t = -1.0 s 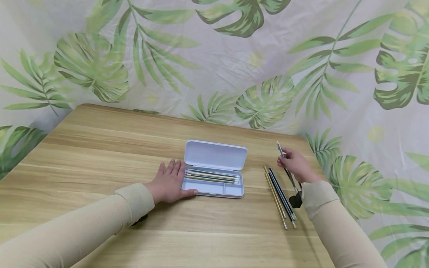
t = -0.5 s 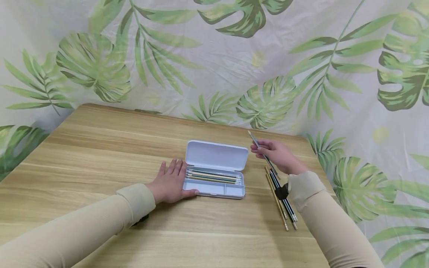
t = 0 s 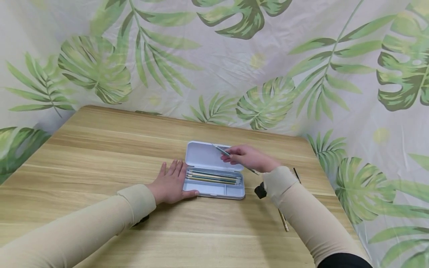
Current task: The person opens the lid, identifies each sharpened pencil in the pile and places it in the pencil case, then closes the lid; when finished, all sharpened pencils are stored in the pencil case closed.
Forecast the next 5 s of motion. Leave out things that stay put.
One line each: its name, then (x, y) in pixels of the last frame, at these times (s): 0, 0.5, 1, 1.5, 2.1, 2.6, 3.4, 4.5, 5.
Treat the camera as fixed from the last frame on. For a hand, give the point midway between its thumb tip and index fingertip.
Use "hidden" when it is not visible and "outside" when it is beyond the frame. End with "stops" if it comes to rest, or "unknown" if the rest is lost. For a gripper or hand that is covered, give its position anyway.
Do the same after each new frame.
gray-green pencil: (236, 159) (219, 165) (220, 166) (216, 174) stops
teal pencil: (283, 198) (283, 198) (283, 198) (283, 198) (283, 198) (283, 198) (284, 199) (288, 177) (259, 159)
right hand: (217, 156) (203, 162) (204, 163) (205, 166) (248, 150) (268, 172) (266, 176) (269, 161) (243, 152)

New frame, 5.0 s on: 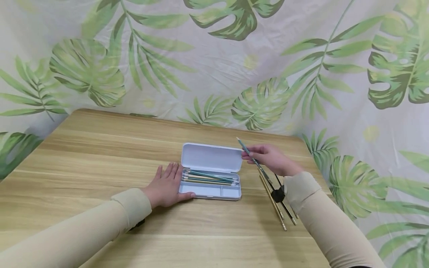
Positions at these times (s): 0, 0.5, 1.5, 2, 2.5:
teal pencil: (254, 159) (219, 158) (211, 175) stops
right hand: (238, 152) (205, 154) (203, 170) (230, 144) unknown

